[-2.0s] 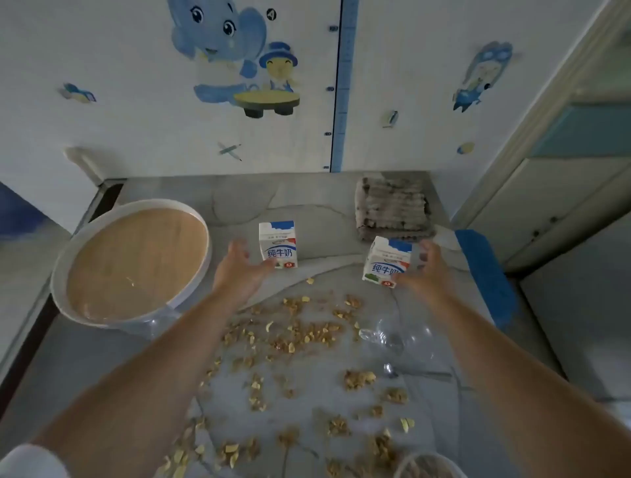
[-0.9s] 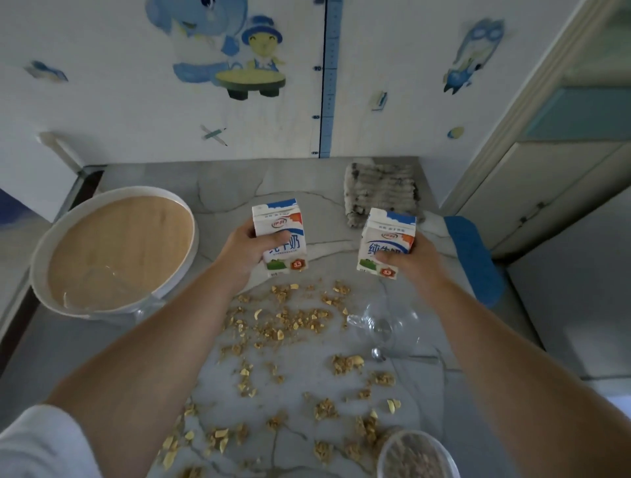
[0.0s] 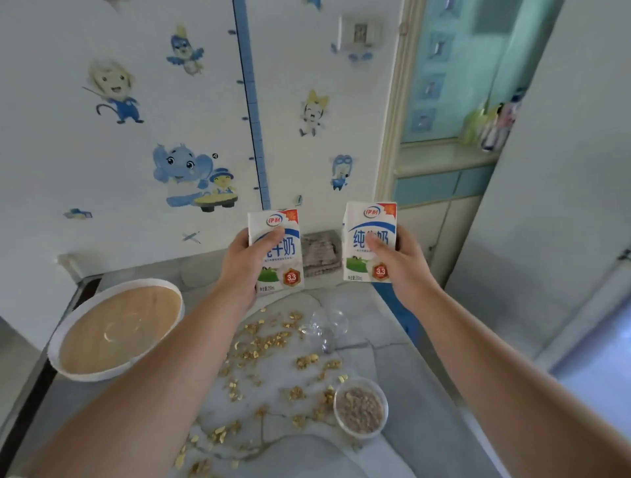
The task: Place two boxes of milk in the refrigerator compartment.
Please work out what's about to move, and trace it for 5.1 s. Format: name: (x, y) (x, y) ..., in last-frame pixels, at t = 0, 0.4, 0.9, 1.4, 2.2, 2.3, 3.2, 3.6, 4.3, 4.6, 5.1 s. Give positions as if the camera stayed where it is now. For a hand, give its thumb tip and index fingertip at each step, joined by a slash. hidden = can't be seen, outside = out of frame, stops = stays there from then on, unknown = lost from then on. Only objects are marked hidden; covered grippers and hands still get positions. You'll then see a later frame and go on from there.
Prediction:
white and blue milk carton: (276, 250) (371, 252) outside outside outside outside outside hidden hidden hidden outside
white and blue milk carton: (370, 242) (493, 270) outside outside outside outside outside outside outside outside outside
left hand: (284, 231)/(278, 226) (383, 228)/(374, 223) outside/(622, 226) outside outside outside outside outside outside outside outside
right hand: (364, 237)/(369, 229) (486, 260)/(495, 249) outside outside outside outside outside outside outside outside outside

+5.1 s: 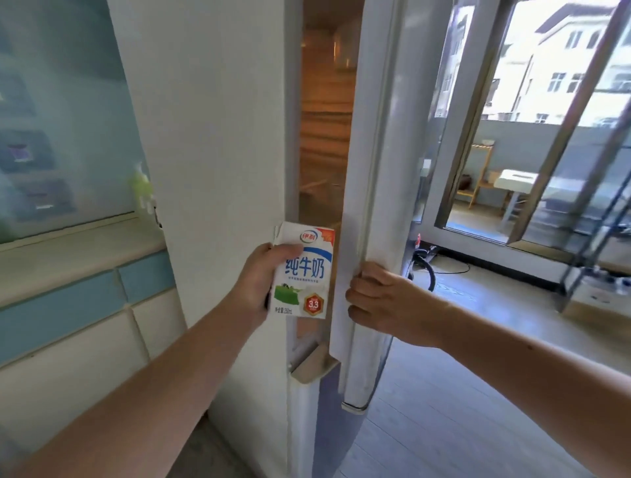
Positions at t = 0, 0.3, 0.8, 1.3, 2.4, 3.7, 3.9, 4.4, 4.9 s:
white and blue milk carton: (276, 258) (338, 257) (355, 248) (351, 200) (302, 152) (309, 150) (309, 150) hidden hidden
white and blue milk carton: (303, 271) (359, 276) (379, 272) (361, 218) (305, 161) (295, 156) stops
upper refrigerator door: (399, 192) (474, 205) (557, 173) (557, 173) (557, 173) (557, 173) (557, 173) (557, 173) (541, 172)
left hand: (303, 258)/(313, 251) (369, 265)/(371, 255) (387, 254)/(374, 246) (366, 171)/(350, 186) (294, 154)/(291, 141) (371, 169)/(350, 168) (414, 198)/(409, 202) (557, 234)/(543, 232) (625, 240)/(608, 239)
right hand: (394, 310)/(371, 304) (479, 332)/(459, 329) (420, 269)/(421, 262) (372, 208)/(371, 201) (321, 153)/(318, 145) (396, 179)/(398, 172) (446, 206)/(445, 202) (622, 250)/(622, 243) outside

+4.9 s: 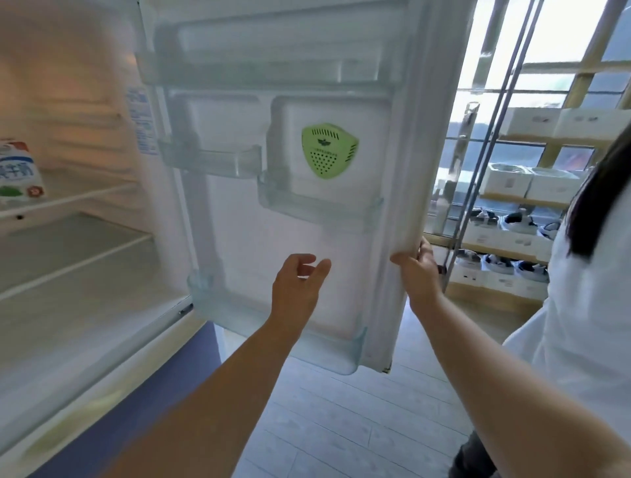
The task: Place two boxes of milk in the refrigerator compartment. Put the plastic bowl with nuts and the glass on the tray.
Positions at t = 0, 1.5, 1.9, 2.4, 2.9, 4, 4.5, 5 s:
upper refrigerator door: (296, 177) outside outside outside outside hidden hidden hidden
left hand: (325, 258)/(317, 257) outside outside outside unknown
right hand: (392, 258)/(409, 235) outside outside outside unknown

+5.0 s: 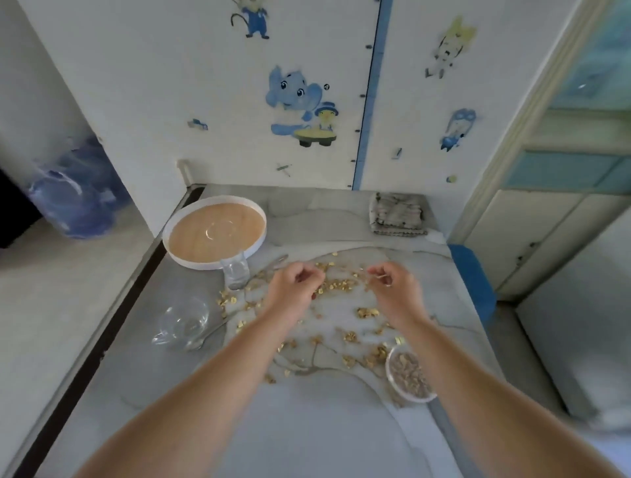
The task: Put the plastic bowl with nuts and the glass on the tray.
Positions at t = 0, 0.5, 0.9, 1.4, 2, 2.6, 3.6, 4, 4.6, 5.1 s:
plastic bowl with nuts: (410, 375) (410, 375) (410, 375) (411, 369) (285, 208) (220, 204) (234, 205) stops
left hand: (323, 270)/(326, 275) (380, 294)/(380, 300) (406, 351)/(399, 345) (398, 356)/(390, 346) (271, 206)/(270, 199) (207, 200)/(207, 197) (219, 201)/(220, 206) (216, 202)/(214, 204) (175, 244)/(181, 243) (166, 312)/(170, 311)
right hand: (371, 274)/(365, 271) (434, 305)/(426, 297) (442, 359)/(452, 345) (428, 368)/(426, 363) (298, 207)/(298, 201) (233, 201)/(233, 195) (245, 200)/(250, 203) (253, 203)/(253, 204) (268, 248)/(267, 248) (227, 320)/(222, 316)

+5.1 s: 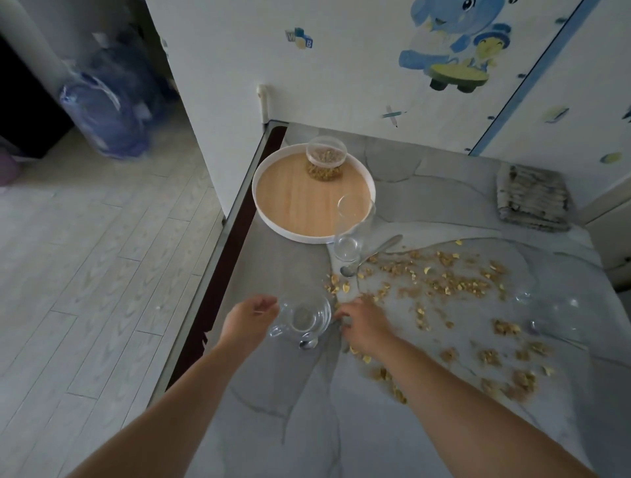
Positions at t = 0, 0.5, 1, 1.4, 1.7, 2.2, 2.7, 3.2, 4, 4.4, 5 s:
glass cup with handle: (303, 313) (303, 312) (304, 303) (328, 301) (330, 272) (332, 172) (315, 175) (295, 175) (288, 165) stops
small metal spoon: (319, 335) (323, 337) (341, 322) (337, 302) (344, 275) (345, 180) (327, 176) (306, 176) (299, 169) stops
left hand: (276, 305)/(276, 301) (286, 323)/(276, 341) (283, 312)/(276, 324) (307, 301)/(298, 311) (303, 277)/(300, 288) (307, 170)/(300, 180) (298, 181)/(292, 187) (280, 182)/(283, 181) (275, 173)/(260, 166) (306, 209)/(313, 199) (365, 238)/(351, 205)
right hand: (343, 319)/(333, 311) (341, 321)/(336, 317) (361, 316)/(365, 320) (353, 297)/(351, 300) (356, 275)/(362, 259) (368, 170)/(366, 166) (338, 167)/(337, 164) (316, 174)/(316, 170) (322, 184)/(317, 177) (377, 202)/(374, 197) (385, 246)/(379, 242)

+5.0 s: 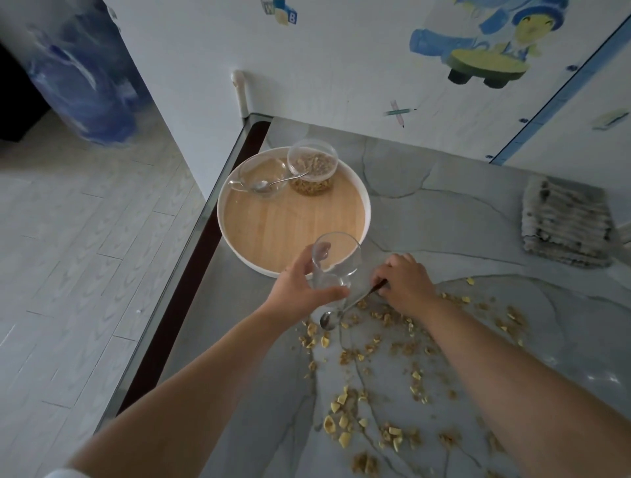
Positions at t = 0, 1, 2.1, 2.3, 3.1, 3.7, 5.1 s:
tall clear glass: (334, 271) (292, 319) (305, 305) (318, 275) (358, 165) (355, 159) (474, 249)
long metal spoon: (355, 301) (372, 317) (330, 303) (340, 271) (371, 145) (355, 140) (482, 230)
left hand: (349, 290)/(333, 245) (311, 335)/(289, 281) (327, 325)/(300, 266) (338, 297)/(308, 240) (371, 179)/(343, 159) (366, 177)/(325, 150) (596, 437)/(605, 443)
right hand: (379, 284)/(371, 277) (439, 285)/(427, 283) (342, 281)/(328, 269) (370, 250)/(336, 238) (384, 142)/(367, 147) (388, 150)/(373, 151) outside

